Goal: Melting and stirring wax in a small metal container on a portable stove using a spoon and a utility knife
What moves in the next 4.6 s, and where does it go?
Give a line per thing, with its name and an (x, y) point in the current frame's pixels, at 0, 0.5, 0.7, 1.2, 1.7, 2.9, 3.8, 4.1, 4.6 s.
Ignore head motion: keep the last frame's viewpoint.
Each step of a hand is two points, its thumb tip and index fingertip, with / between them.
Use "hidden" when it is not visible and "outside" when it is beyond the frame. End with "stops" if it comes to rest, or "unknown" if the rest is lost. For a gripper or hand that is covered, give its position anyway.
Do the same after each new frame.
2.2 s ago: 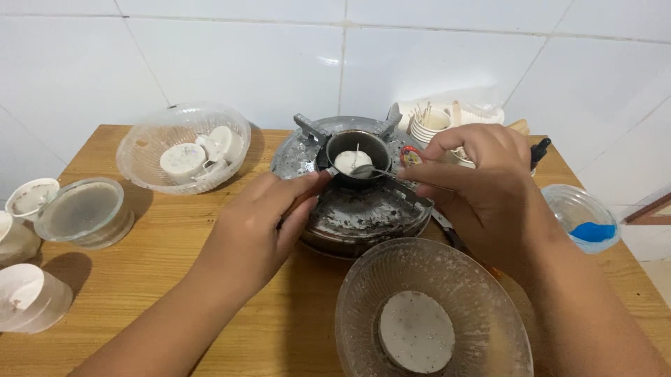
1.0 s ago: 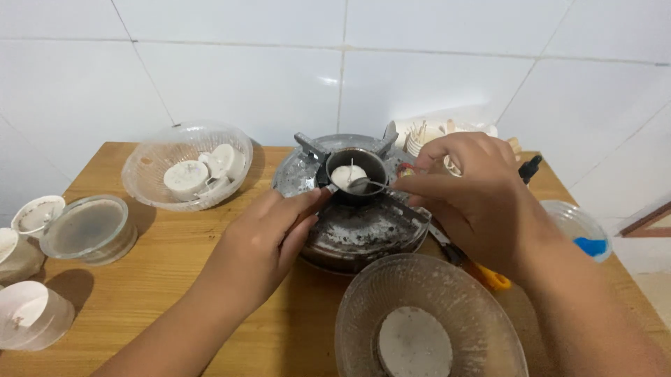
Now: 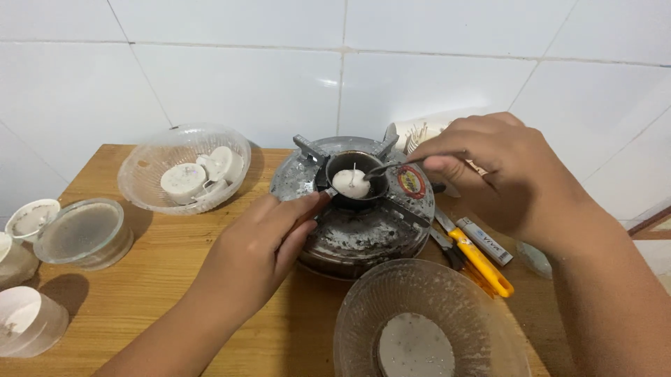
small metal spoon: (402, 164) (402, 164) (404, 163) (397, 160) (399, 158) (393, 170) (379, 167) (390, 171) (376, 168)
right hand: (428, 162)/(413, 165) (414, 154)/(414, 177) (419, 149)/(415, 179) (410, 160)/(410, 171) (416, 157)/(416, 165) (411, 182)/(397, 185) (408, 177)/(387, 178) (407, 179)/(396, 186) (402, 185)/(386, 178)

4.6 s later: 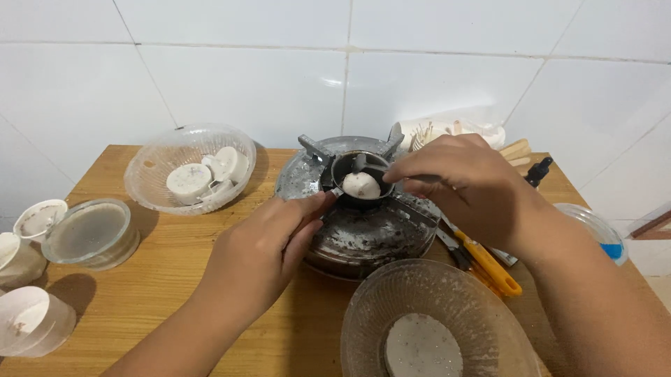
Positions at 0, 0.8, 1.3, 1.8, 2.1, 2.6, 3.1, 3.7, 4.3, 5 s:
small metal spoon: (382, 168) (389, 165) (390, 164) (399, 164) (394, 169) (395, 169) (398, 165) (396, 163) (396, 160) (400, 158)
right hand: (407, 184)/(391, 177) (412, 176)/(397, 175) (409, 167)/(402, 183) (415, 165)/(410, 174) (412, 174)/(406, 187) (416, 167)/(410, 187) (418, 173)/(410, 181) (419, 161)/(407, 178) (419, 154)/(407, 176) (422, 147)/(409, 168)

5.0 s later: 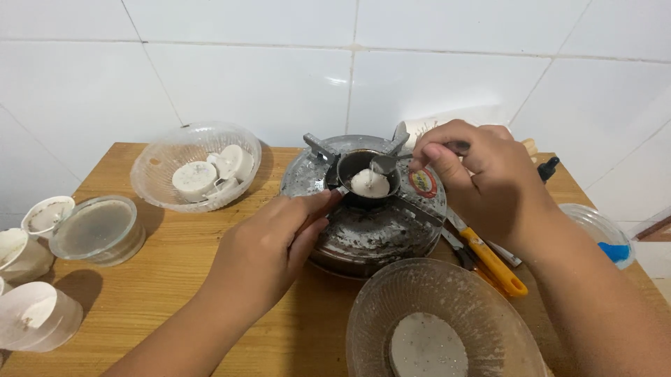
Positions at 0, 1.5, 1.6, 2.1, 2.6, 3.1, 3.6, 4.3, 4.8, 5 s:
small metal spoon: (407, 156) (406, 161) (406, 159) (397, 170) (395, 174) (392, 177) (401, 176) (399, 166) (403, 159) (397, 162)
white wax candle piece with wick: (370, 183) (364, 184) (365, 184) (365, 185) (364, 185) (366, 185) (360, 178) (353, 175) stops
right hand: (429, 145)/(416, 166) (431, 142)/(419, 157) (434, 138)/(417, 154) (424, 162)/(407, 173) (418, 179)/(404, 177) (418, 190)/(404, 190) (424, 177)/(411, 185) (425, 172)/(412, 170) (436, 149)/(422, 163) (427, 157)/(407, 168)

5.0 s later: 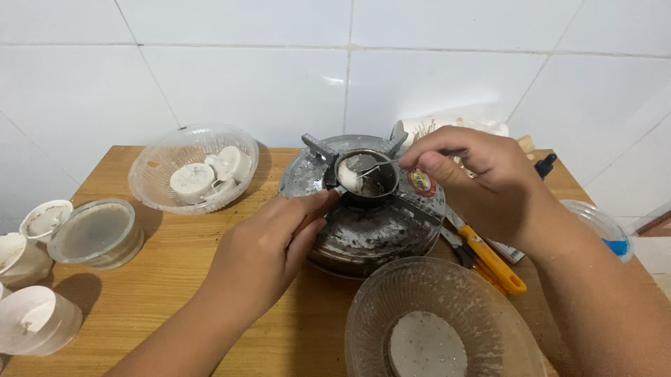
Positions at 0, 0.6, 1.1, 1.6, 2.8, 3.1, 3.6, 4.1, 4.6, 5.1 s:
small metal spoon: (394, 161) (402, 161) (395, 167) (409, 159) (388, 177) (386, 177) (397, 171) (389, 175) (391, 173) (394, 178)
white wax candle piece with wick: (350, 174) (359, 176) (356, 176) (370, 182) (361, 181) (360, 180) (357, 179) (359, 182) (365, 181) (367, 184)
right hand: (424, 156)/(404, 167) (433, 150)/(420, 173) (418, 164)/(407, 183) (444, 147)/(426, 168) (415, 170)/(403, 181) (410, 173)/(397, 182) (433, 167)/(394, 171) (435, 162)/(403, 171) (426, 173)/(405, 179) (424, 172)/(409, 181)

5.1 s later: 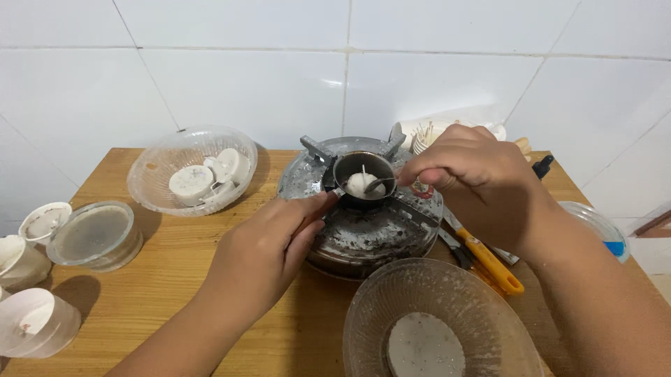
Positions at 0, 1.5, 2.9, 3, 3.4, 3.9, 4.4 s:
small metal spoon: (390, 179) (381, 162) (399, 164) (402, 158) (384, 170) stops
small metal pot with wooden handle: (364, 179) (356, 165) (358, 169) stops
white wax candle piece with wick: (364, 185) (345, 164) (348, 171) (348, 170) (354, 174) stops
left hand: (315, 227)/(327, 198) (311, 206)/(310, 177) (314, 218)/(323, 188) stops
right hand: (420, 173)/(405, 182) (415, 173)/(391, 171) (412, 173)/(405, 162) (421, 160)/(415, 152) (418, 161)/(401, 168) (411, 170)/(397, 171) (413, 171)/(399, 175)

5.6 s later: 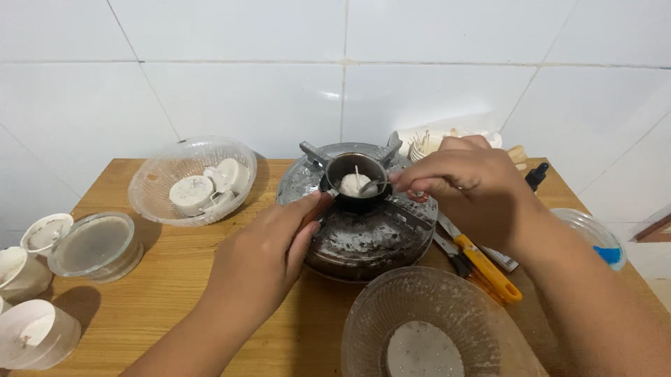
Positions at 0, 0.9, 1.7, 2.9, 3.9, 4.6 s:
small metal spoon: (384, 182) (380, 181) (385, 185) (385, 193) (391, 188) (390, 203)
left hand: (312, 230)/(321, 198) (312, 230)/(323, 200) (312, 229)/(322, 200) (312, 234)/(320, 204) (313, 234)/(312, 224) (309, 236)/(316, 216)
right hand: (409, 186)/(399, 189) (403, 187)/(392, 188) (410, 186)/(401, 194) (409, 190)/(393, 199) (410, 190)/(402, 180) (425, 213)/(437, 227)

